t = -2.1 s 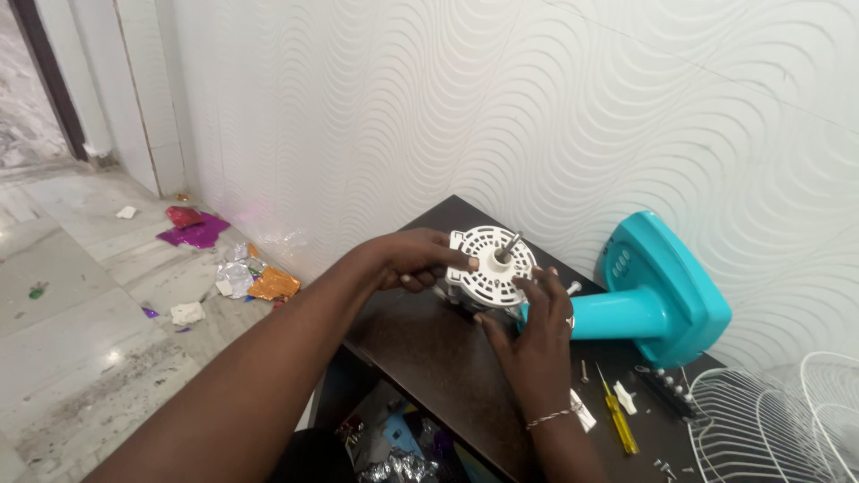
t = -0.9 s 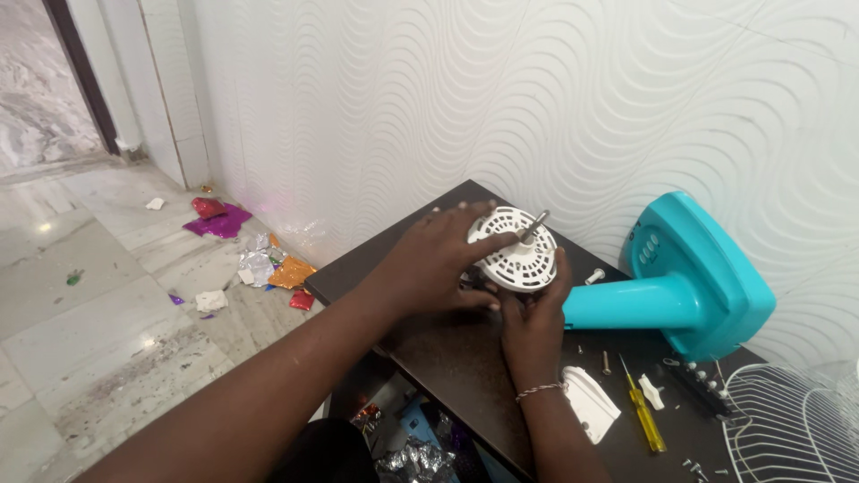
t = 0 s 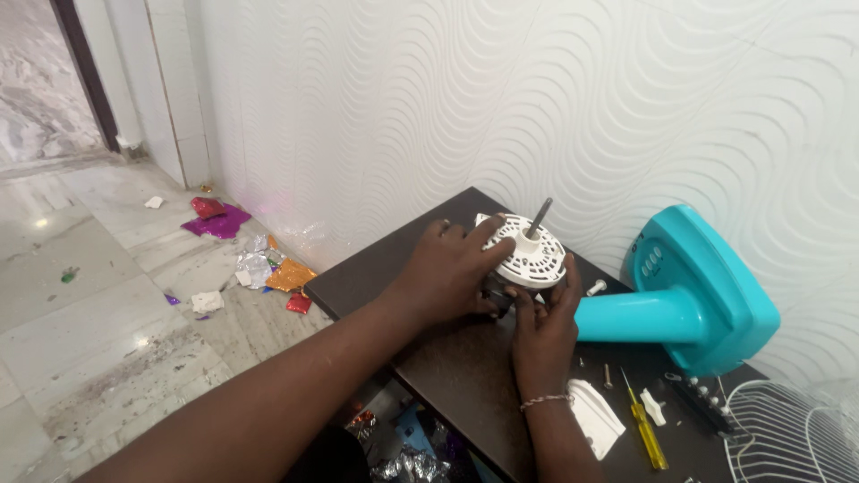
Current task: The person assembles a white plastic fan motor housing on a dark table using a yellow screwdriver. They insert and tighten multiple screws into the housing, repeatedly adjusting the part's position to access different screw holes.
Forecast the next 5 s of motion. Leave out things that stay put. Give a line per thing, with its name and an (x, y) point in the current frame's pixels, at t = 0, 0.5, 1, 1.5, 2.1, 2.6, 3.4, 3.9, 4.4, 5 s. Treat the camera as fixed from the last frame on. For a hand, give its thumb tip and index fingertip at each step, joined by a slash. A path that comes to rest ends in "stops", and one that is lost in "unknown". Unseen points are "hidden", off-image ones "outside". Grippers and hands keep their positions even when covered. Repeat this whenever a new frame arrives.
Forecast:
yellow screwdriver: (644, 428) (644, 428) (644, 428) (644, 428) (644, 428) (644, 428) (646, 408) (643, 228) (565, 198) (565, 194)
left hand: (491, 311)/(509, 242) (489, 307)/(510, 238) (494, 304)/(539, 249) (499, 297)/(545, 253) (494, 299)/(550, 258) (499, 306)/(548, 255) (496, 283)/(543, 244) (498, 283)/(544, 247) stops
right hand: (520, 290)/(566, 255) (518, 286)/(567, 254) (519, 283)/(567, 253) (522, 285)/(569, 253) (520, 293)/(572, 259) (629, 328)/(637, 328) (652, 426)/(674, 430) (678, 203)/(660, 210) (579, 175)/(580, 171) (575, 175)/(587, 157)

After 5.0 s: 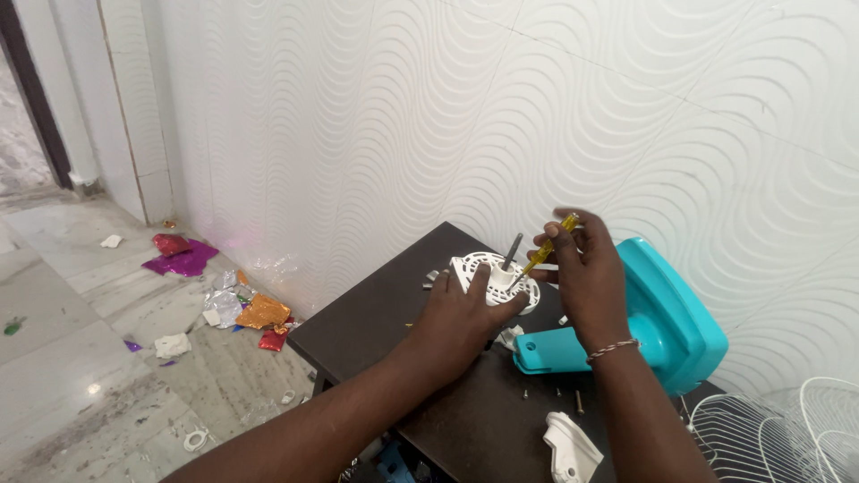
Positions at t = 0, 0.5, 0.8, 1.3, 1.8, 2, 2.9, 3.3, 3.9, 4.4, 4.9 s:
left hand: (487, 318)/(526, 292) (485, 318)/(526, 293) (486, 319)/(525, 294) (483, 320)/(525, 293) (483, 317)/(523, 293) (484, 312)/(523, 292) (483, 308)/(526, 286) (484, 310)/(525, 287) (479, 330)/(496, 258) (480, 341)/(497, 262) (478, 339)/(497, 264)
right hand: (550, 226)/(559, 207) (522, 236)/(539, 202) (515, 231)/(532, 200) (545, 219)/(545, 196) (524, 236)/(537, 208) (523, 233)/(536, 206) (529, 236)/(532, 206) (525, 231)/(538, 205) (531, 231)/(538, 202) (524, 228)/(534, 194) (525, 228)/(537, 204)

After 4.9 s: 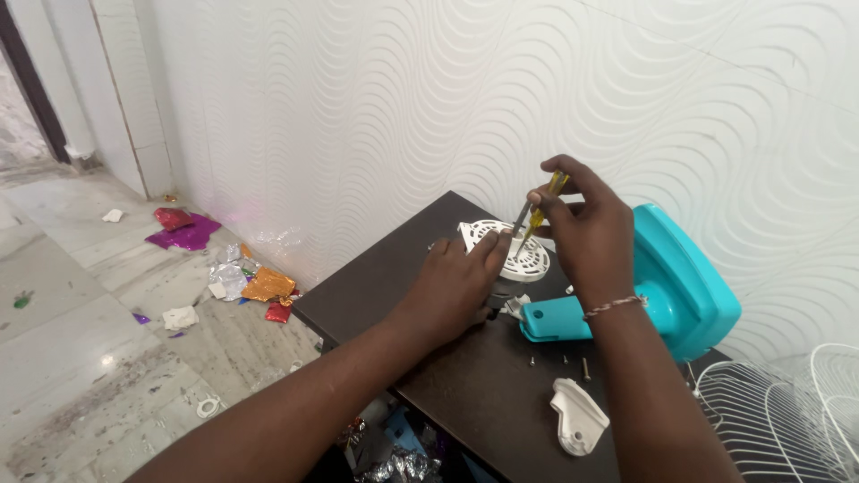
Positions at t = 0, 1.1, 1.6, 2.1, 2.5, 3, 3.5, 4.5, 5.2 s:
right hand: (533, 194)/(545, 167) (538, 195)/(553, 159) (538, 198)/(551, 158) (542, 189)/(559, 155) (537, 195)/(554, 161) (541, 191)/(554, 169) (546, 196)/(553, 166) (546, 188)/(555, 154) (541, 197)/(554, 166)

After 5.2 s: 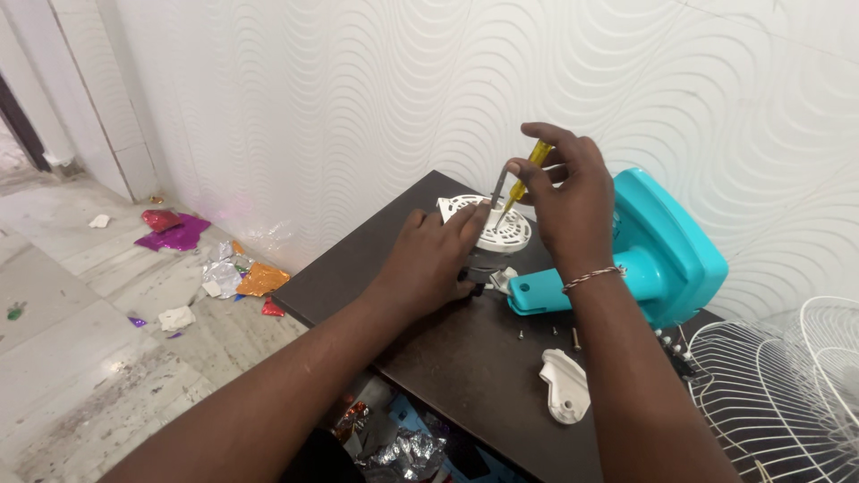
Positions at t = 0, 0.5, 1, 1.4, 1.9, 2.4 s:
right hand: (513, 167)/(526, 134) (521, 151)/(525, 119) (515, 156)/(521, 120) (498, 167)/(517, 131) (504, 160)/(521, 123) (506, 156)/(514, 131)

